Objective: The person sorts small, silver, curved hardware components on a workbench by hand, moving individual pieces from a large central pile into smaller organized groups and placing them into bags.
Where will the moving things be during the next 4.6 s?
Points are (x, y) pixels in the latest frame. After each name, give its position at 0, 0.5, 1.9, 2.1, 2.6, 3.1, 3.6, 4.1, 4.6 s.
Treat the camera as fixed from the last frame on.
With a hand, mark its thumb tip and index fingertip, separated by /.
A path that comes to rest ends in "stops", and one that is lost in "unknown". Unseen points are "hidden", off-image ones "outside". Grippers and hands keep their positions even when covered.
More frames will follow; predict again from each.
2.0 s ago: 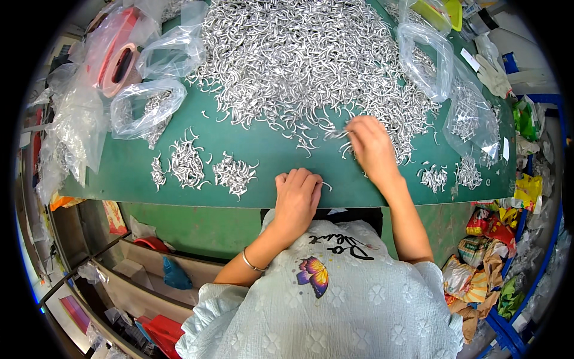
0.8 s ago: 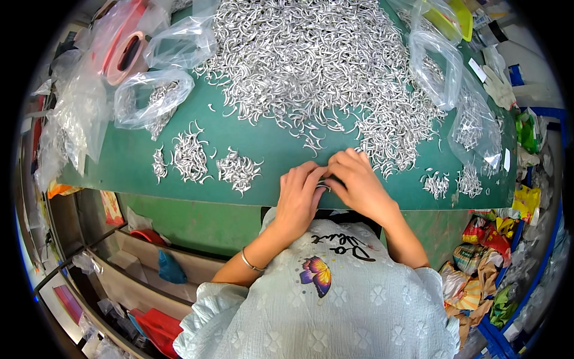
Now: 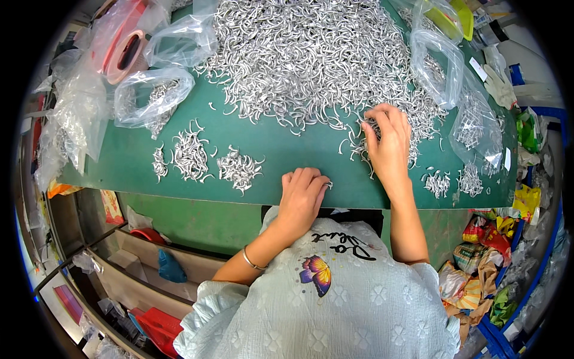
curved silver piece: hidden hidden (309, 145) (316, 156) (330, 184) hidden hidden hidden hidden
right hand: (363, 126)/(365, 119) (326, 139)/(327, 122) (323, 143)/(325, 132) (314, 151)/(314, 144) (335, 186)/(336, 180) (383, 147)/(388, 134) (394, 135)/(412, 118) (319, 135)/(341, 107) (348, 150)/(368, 117)

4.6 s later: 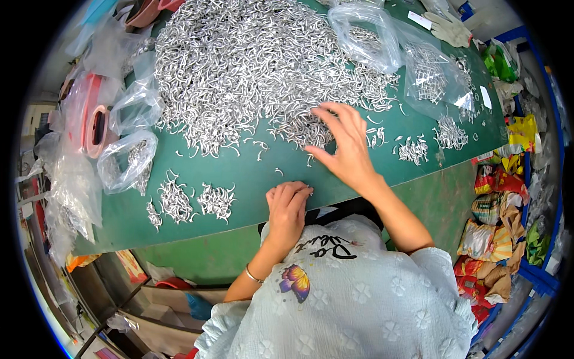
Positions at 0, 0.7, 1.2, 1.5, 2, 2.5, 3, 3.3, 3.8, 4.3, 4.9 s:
handful of curved silver pieces: (332, 121) (332, 121) (325, 117) (319, 118) (308, 106) (348, 71) (340, 93) (340, 93) hidden hidden hidden
right hand: (309, 151)/(314, 112) (301, 130)/(306, 97) (305, 126)/(304, 102) (306, 129)/(303, 112) (313, 87)/(301, 85) (348, 65)/(349, 48) (356, 63)/(347, 57) (326, 112)/(329, 108) (306, 132)/(311, 128) (302, 132)/(305, 127) (307, 135)/(311, 132)

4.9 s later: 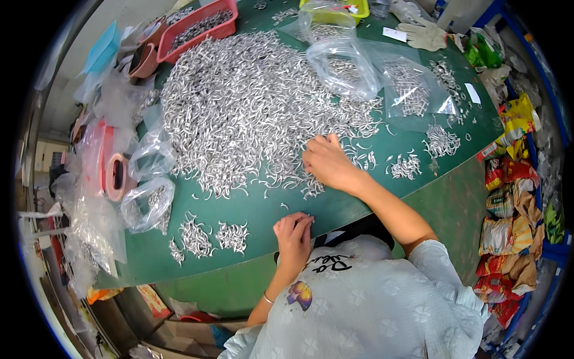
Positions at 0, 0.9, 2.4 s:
right hand: (307, 170)/(309, 167) (309, 171)/(310, 168) (332, 156)/(325, 149)

